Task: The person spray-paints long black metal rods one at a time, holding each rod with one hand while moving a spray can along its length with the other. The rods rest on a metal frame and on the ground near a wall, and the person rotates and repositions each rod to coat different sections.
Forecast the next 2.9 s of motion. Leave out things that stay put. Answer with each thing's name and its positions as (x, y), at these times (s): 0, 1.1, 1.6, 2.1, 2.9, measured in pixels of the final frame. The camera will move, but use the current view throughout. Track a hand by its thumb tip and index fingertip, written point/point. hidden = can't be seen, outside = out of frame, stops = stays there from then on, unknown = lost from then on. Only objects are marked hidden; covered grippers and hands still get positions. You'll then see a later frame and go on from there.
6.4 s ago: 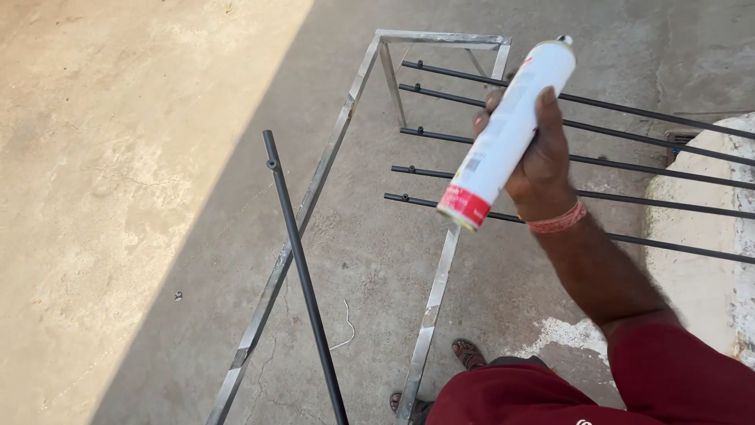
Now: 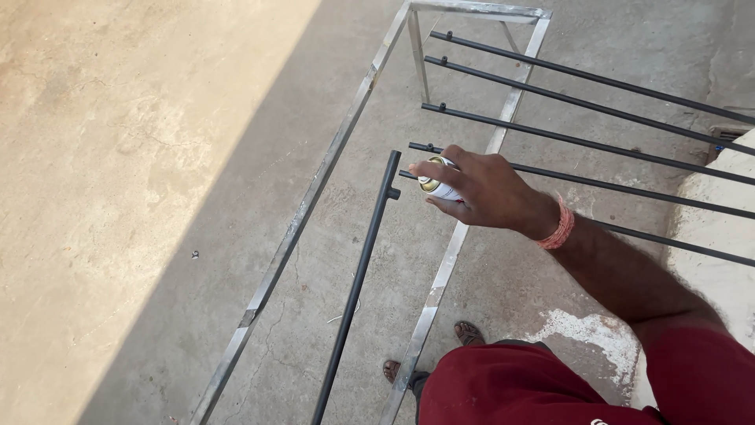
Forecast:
white spray paint can: (441, 179) (460, 158) (502, 139) (456, 183) (433, 148)
right hand: (432, 204)/(417, 164) (439, 173)/(447, 134) (463, 124)/(491, 87) (435, 204)/(441, 159) (415, 163)/(409, 130)

